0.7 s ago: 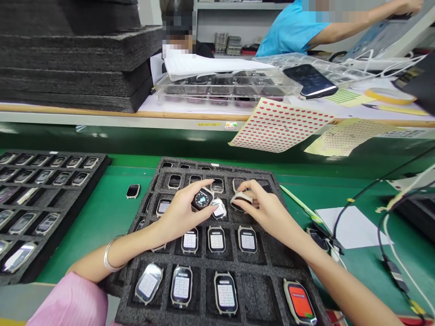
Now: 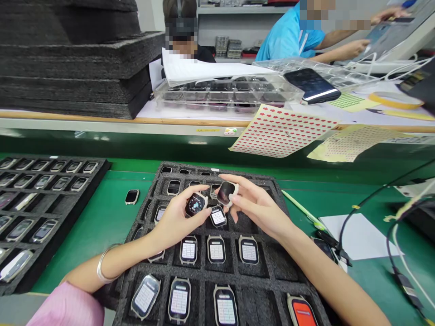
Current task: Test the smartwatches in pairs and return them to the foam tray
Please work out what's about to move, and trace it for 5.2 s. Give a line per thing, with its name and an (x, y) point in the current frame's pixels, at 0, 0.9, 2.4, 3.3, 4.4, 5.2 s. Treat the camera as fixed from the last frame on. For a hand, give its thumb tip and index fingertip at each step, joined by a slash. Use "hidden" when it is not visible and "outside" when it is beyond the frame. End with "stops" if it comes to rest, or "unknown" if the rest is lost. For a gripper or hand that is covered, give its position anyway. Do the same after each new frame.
silver smartwatch: (196, 205) (197, 217) (195, 215) (195, 210) (199, 205) (198, 210)
silver smartwatch: (227, 193) (226, 213) (224, 213) (221, 211) (226, 210) (229, 204)
left hand: (209, 209)/(209, 187) (206, 223)/(216, 200) (206, 218)/(212, 195) (208, 216)/(207, 188) (207, 208)/(209, 193) (208, 218)/(208, 198)
right hand: (230, 196)/(220, 174) (232, 214)/(217, 196) (229, 216)/(214, 198) (226, 210)/(212, 192) (224, 206)/(216, 190) (235, 201)/(223, 185)

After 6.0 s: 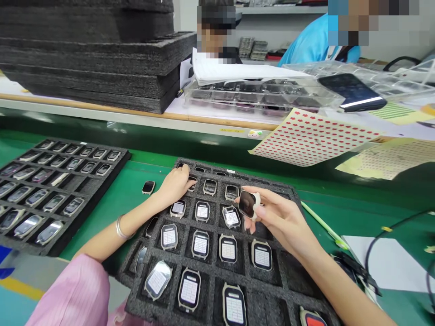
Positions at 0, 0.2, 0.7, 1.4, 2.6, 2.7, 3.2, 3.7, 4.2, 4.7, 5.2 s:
silver smartwatch: (249, 204) (251, 202) (244, 207) (242, 208) (243, 217) (243, 216) (241, 217) (240, 216) (245, 209) (245, 209) (243, 216)
silver smartwatch: (190, 185) (195, 180) (212, 194) (216, 203) (218, 209) (218, 209) (217, 209) (217, 204) (216, 196) (215, 200) (212, 207)
left hand: (195, 179)/(192, 176) (203, 176)/(198, 178) (227, 201)/(225, 190) (224, 211)/(227, 193) (226, 220)/(230, 200) (226, 219)/(230, 200) (226, 218)/(228, 199) (227, 214)/(227, 191) (217, 208)/(222, 183) (219, 209)/(222, 191) (217, 216)/(220, 203)
right hand: (252, 204)/(243, 187) (256, 201)/(244, 183) (250, 206)/(237, 190) (248, 209)/(236, 192) (248, 219)/(235, 201) (248, 218)/(234, 201) (246, 219)/(232, 202) (247, 216)/(232, 195) (247, 208)/(238, 189) (247, 208)/(238, 188) (244, 223)/(235, 198)

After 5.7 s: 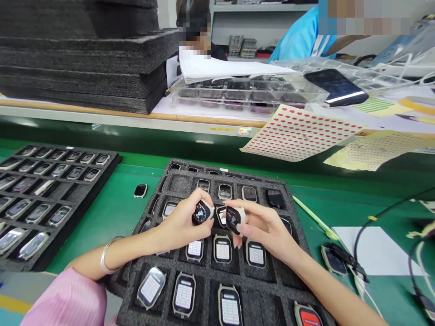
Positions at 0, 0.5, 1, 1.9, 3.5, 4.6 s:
silver smartwatch: (235, 219) (244, 230) (250, 228) (239, 218) (241, 212) (254, 224)
silver smartwatch: (202, 213) (202, 216) (202, 220) (205, 213) (208, 210) (175, 191)
right hand: (238, 227)/(225, 203) (239, 247)/(217, 207) (242, 243)/(222, 206) (238, 223)/(224, 200) (238, 226)/(235, 188) (286, 225)/(282, 222)

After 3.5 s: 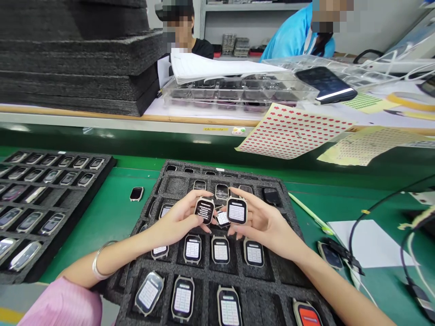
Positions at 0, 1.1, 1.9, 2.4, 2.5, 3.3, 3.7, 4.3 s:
silver smartwatch: (237, 211) (251, 223) stops
silver smartwatch: (204, 210) (170, 192) (202, 203) (203, 213) (203, 214) (203, 214) (202, 214) (199, 212)
silver smartwatch: hidden (280, 223) (239, 201) (236, 216) stops
left hand: (206, 218)/(214, 195) (182, 197)/(181, 181) (216, 210)/(214, 194) (213, 221)/(216, 207) (211, 222)/(216, 209) (214, 221)/(217, 206) (210, 220)/(215, 206) (210, 217)/(213, 203)
right hand: (234, 225)/(231, 187) (282, 222)/(279, 219) (243, 205)/(231, 181) (243, 219)/(224, 195) (242, 220)/(224, 198) (240, 221)/(223, 199) (239, 220)/(225, 197) (241, 221)/(227, 197)

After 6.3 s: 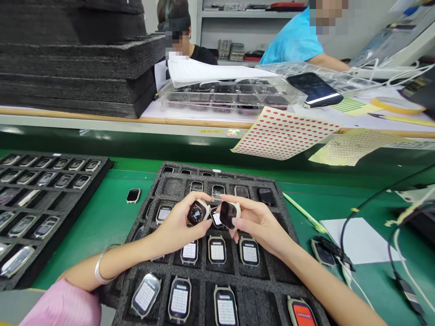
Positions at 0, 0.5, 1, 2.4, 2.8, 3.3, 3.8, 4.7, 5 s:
left hand: (208, 220)/(212, 202) (206, 221)/(211, 209) (205, 219)/(211, 208) (202, 209)/(207, 194) (206, 211)/(208, 196) (206, 221)/(209, 207) (204, 219)/(209, 204) (204, 221)/(207, 208) (204, 218)/(208, 202)
right hand: (232, 220)/(219, 196) (231, 222)/(218, 200) (230, 223)/(217, 200) (229, 209)/(219, 191) (229, 209)/(219, 189) (231, 217)/(218, 197) stops

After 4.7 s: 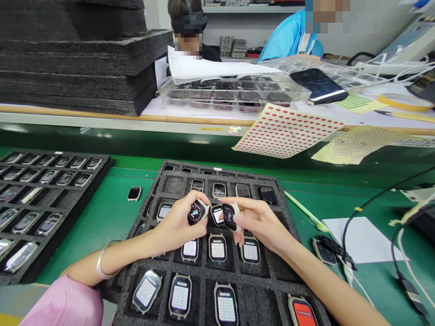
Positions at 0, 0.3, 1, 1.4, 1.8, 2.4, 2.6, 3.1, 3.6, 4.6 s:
silver smartwatch: (197, 212) (198, 209) (198, 208) (196, 205) (197, 205) (202, 205) (203, 206) (204, 208) (201, 209) (195, 182)
silver smartwatch: (230, 216) (230, 213) (230, 214) (231, 212) (227, 213) (230, 207) (231, 208) (235, 209) (272, 220) (275, 223)
black smartwatch: (268, 194) (268, 194) (268, 194) (268, 194) (268, 194) (268, 194) (268, 194) (268, 194) (268, 194) (261, 185)
left hand: (205, 219)/(208, 206) (205, 216)/(209, 200) (206, 215)/(209, 202) (204, 212)/(207, 198) (207, 213)/(207, 194) (200, 207)/(210, 192) (202, 208)/(212, 194) (205, 215)/(212, 196) (209, 207)/(208, 198) (205, 182)/(202, 171)
right hand: (233, 216)/(218, 198) (234, 216)/(219, 196) (233, 214)/(220, 198) (235, 213)/(221, 196) (232, 211)/(217, 194) (234, 202)/(222, 183) (232, 205)/(222, 186) (232, 223)/(227, 185) (270, 229)/(264, 209) (248, 177)/(244, 175)

